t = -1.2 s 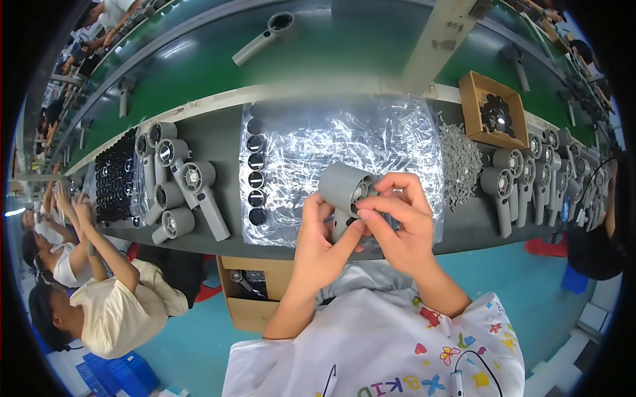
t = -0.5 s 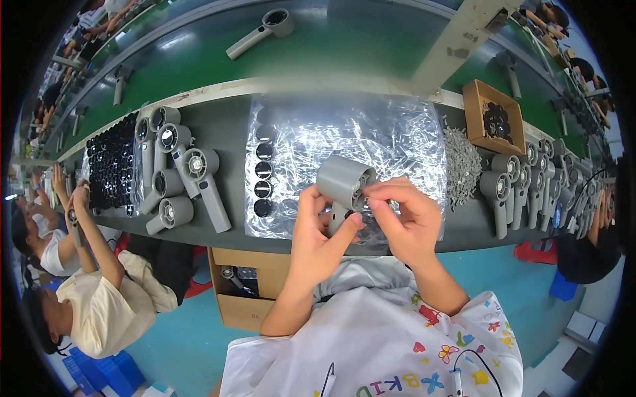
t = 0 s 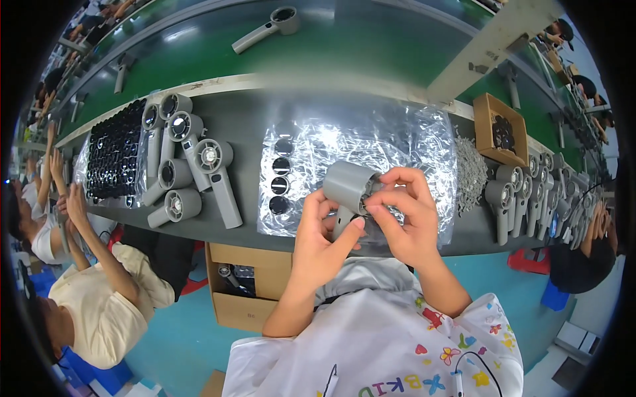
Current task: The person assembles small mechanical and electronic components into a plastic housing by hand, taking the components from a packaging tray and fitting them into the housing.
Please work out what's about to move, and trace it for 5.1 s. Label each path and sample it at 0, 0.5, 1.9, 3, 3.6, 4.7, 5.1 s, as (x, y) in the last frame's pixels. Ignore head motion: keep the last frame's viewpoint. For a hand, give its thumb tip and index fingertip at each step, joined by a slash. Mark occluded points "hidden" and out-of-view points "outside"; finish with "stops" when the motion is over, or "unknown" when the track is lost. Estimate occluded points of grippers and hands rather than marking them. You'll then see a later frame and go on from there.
gray handheld fan housing: (349, 197) (323, 204) (266, 249) (370, 253) (393, 158) (393, 151) (394, 151)
round black cap: (373, 191) (342, 194) (337, 167) (425, 198) (421, 131) (418, 117) (418, 118)
left hand: (360, 221)/(339, 190) (335, 229)/(316, 198) (274, 250)/(261, 228) (388, 253)/(380, 220) (411, 154)/(397, 130) (411, 147)/(392, 115) (413, 146)/(395, 116)
right hand: (372, 210)/(372, 203) (350, 218)/(342, 207) (350, 151)/(336, 161) (440, 200)/(425, 179) (431, 139)/(426, 114) (424, 129)/(421, 108) (424, 129)/(421, 108)

